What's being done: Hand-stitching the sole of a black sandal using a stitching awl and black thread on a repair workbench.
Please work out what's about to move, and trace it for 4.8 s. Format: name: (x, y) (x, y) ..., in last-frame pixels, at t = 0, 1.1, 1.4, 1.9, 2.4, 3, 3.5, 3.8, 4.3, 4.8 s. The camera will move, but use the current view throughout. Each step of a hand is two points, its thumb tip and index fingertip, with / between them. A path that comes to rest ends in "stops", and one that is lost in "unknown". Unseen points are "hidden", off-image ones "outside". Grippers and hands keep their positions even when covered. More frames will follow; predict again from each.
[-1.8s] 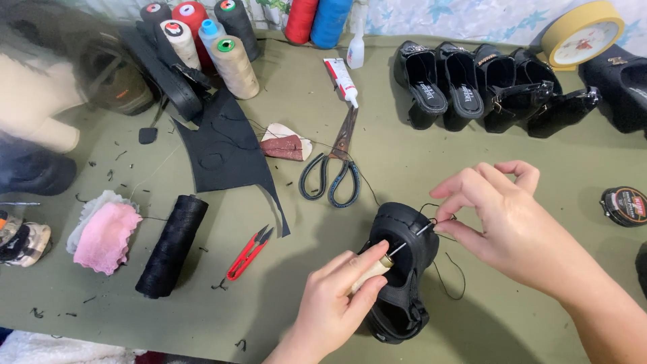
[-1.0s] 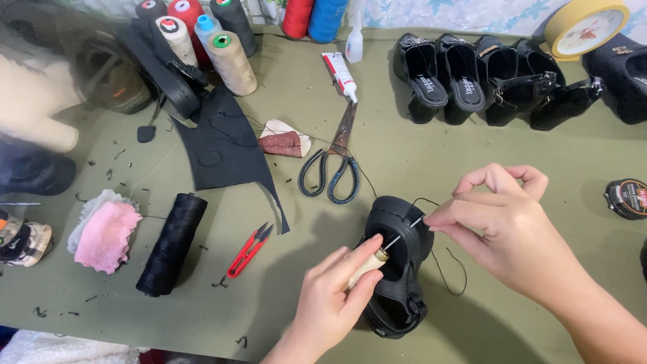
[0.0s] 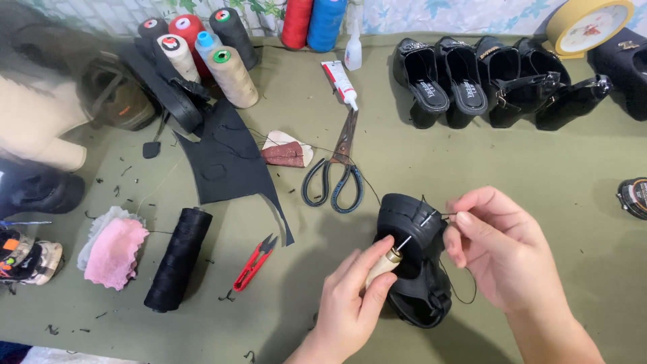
black sandal: (414, 261) (419, 256) (426, 253) (415, 243) (410, 242) (411, 239) (407, 238) stops
wooden-handled stitching awl: (387, 262) (401, 259) (414, 253) (402, 242) (391, 243) (391, 242) (384, 241) (389, 241) (387, 241) (377, 242)
strand of black thread: (447, 216) (456, 205) (468, 199) (443, 185) (444, 185) (442, 181) (438, 182) (436, 180) (429, 177) (423, 178)
left hand: (386, 273)/(387, 241) (399, 274)/(400, 236) (412, 267)/(411, 231) (402, 259)/(397, 222) (389, 258)/(392, 226) (388, 254)/(392, 225) (380, 254)/(385, 225) (387, 259)/(382, 225) (387, 259)/(381, 227) (377, 257)/(376, 226)
right hand: (462, 216)/(457, 212) (429, 235)/(454, 216) (438, 226)/(458, 209) (427, 214)/(439, 198) (420, 213)/(431, 198) (419, 209)/(430, 193) (413, 208)/(424, 193) (414, 206)/(423, 191) (413, 207)/(422, 192) (406, 206)/(416, 190)

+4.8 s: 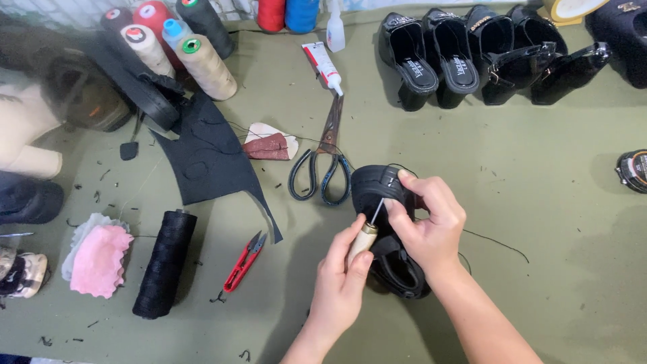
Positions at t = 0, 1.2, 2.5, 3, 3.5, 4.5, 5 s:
black sandal: (390, 232) (392, 227) (392, 232) (397, 238) (408, 231) stops
wooden-handled stitching awl: (365, 237) (367, 234) (376, 240) (371, 256) (387, 242) (385, 242) (383, 247)
strand of black thread: (406, 169) (403, 167) (412, 169) (438, 171) stops
left hand: (365, 253)/(364, 220) (366, 250)/(366, 218) (376, 259)/(369, 229) (366, 262)/(374, 243) (387, 251)/(389, 223) (385, 252)/(386, 225) (380, 257)/(386, 230)
right hand: (394, 197)/(402, 180) (397, 192)/(407, 179) (399, 196)/(417, 176) (399, 218)/(433, 163) (416, 207)/(462, 164) (416, 203)/(469, 158) (415, 206)/(469, 159)

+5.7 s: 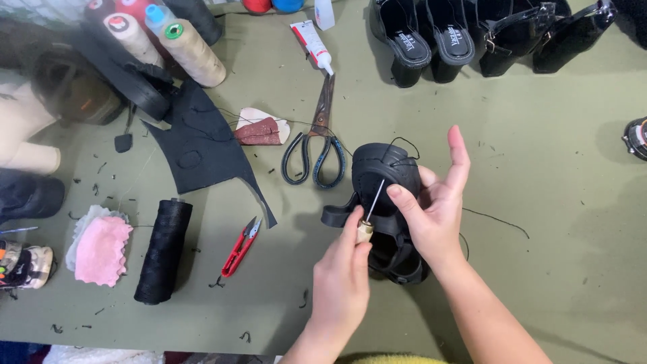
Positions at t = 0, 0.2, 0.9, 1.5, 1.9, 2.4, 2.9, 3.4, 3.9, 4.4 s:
black sandal: (389, 213) (398, 209) (400, 213) (397, 218) (396, 221) (398, 223) (398, 224) (399, 224) (399, 229) (385, 249)
wooden-handled stitching awl: (364, 232) (369, 238) (368, 245) (358, 248) (352, 255) (350, 256) (353, 257) (353, 258) (334, 269) (329, 203)
left hand: (360, 243)/(363, 213) (362, 249)/(365, 215) (363, 259)/(364, 221) (353, 261)/(358, 226) (347, 266)/(354, 231) (342, 260)/(359, 233) (346, 259)/(364, 233) (345, 258)/(364, 233) (316, 271)/(351, 244) (361, 224)/(342, 212)
right hand: (393, 187)/(455, 132) (405, 177)/(460, 131) (410, 187)/(460, 136) (404, 197)/(457, 143) (401, 202)/(445, 146) (406, 206)/(450, 148) (407, 208)/(451, 148) (408, 207)/(452, 148) (412, 210)/(456, 152) (406, 235)/(431, 174)

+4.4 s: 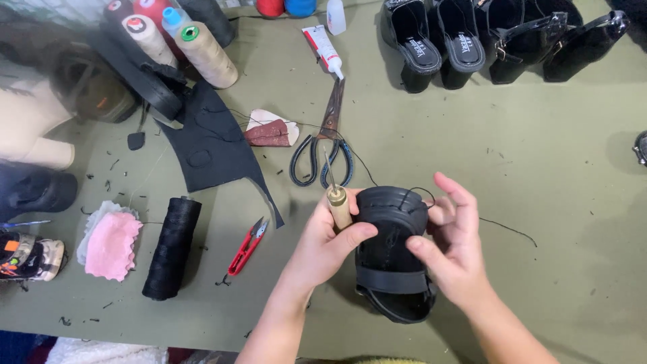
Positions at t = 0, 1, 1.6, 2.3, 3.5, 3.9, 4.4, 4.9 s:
wooden-handled stitching awl: (339, 205) (340, 213) (344, 211) (407, 262) (349, 237) (351, 229) (351, 228) (335, 232)
strand of black thread: (429, 193) (428, 211) (436, 201) (433, 202) (435, 199) (443, 187) (453, 181) (426, 212)
left hand: (370, 227)/(351, 214) (384, 235)/(353, 217) (383, 227)/(358, 218) (413, 233)/(426, 221) (380, 239)/(352, 181) (382, 234)/(352, 175) (385, 233)/(360, 176) (365, 233)/(344, 184)
right hand: (415, 239)/(441, 180) (430, 208)/(449, 233) (446, 175)/(445, 212) (440, 165)/(439, 206) (450, 173)/(442, 214) (462, 157)/(451, 204) (469, 152)/(464, 197) (451, 165)/(424, 187)

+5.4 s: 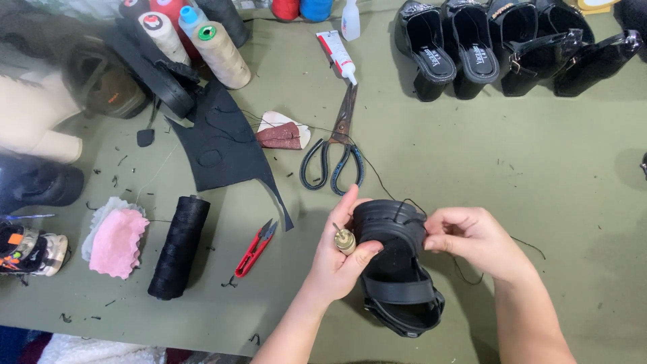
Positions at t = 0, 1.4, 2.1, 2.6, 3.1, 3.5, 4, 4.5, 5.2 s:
black sandal: (396, 267) (399, 273) (404, 275) (412, 279) (409, 279) (406, 283) (411, 284) (407, 283) (433, 258)
wooden-handled stitching awl: (345, 241) (345, 257) (349, 257) (361, 244) (368, 263) (370, 264) (379, 269) (371, 269) (401, 272)
strand of black thread: (427, 224) (495, 247) (502, 252) (498, 205) stops
left hand: (376, 243)/(353, 190) (375, 257)/(359, 208) (379, 255)/(370, 215) (390, 254)/(375, 199) (399, 271)/(391, 262) (395, 269)/(377, 263) (394, 270)/(372, 285) (389, 269)/(362, 284) (386, 308)/(399, 265)
right hand: (424, 244)/(429, 244) (639, 257)/(620, 274) outside (431, 270)/(447, 183) (399, 265)/(405, 208) (395, 274)/(406, 214) (396, 273)/(402, 216) (396, 270)/(401, 213) (436, 252)/(436, 203)

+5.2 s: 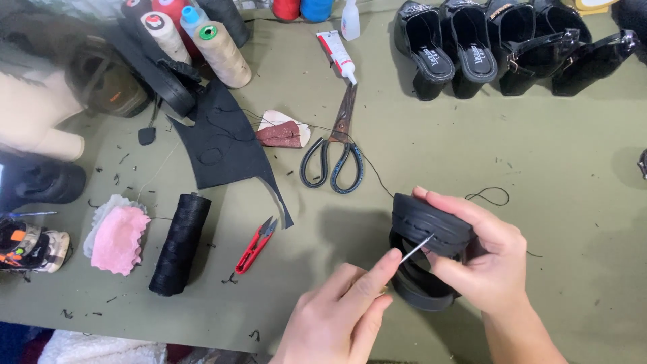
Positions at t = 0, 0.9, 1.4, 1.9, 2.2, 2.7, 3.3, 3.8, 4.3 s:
black sandal: (427, 252) (422, 249) (418, 249) (414, 247) (422, 234) (422, 227) (401, 266) (429, 255) (384, 319)
wooden-handled stitching awl: (395, 265) (396, 261) (394, 261) (389, 256) (399, 241) (399, 235) (369, 199) (332, 153) (319, 326)
left hand: (381, 300)/(393, 257) (348, 293)/(392, 261) (328, 292)/(387, 257) (332, 289)/(383, 250) (380, 279)/(392, 245) (353, 282)/(392, 236) (436, 208)/(435, 225) (314, 183)/(322, 124) (342, 352)/(336, 291)
right hand: (431, 246)/(430, 198) (429, 245)/(424, 196) (425, 248)/(416, 200) (422, 246)/(410, 196) (428, 234)/(424, 180) (425, 232)/(424, 174) (410, 246)/(424, 253) (458, 217)/(463, 176) (401, 263)/(395, 233)

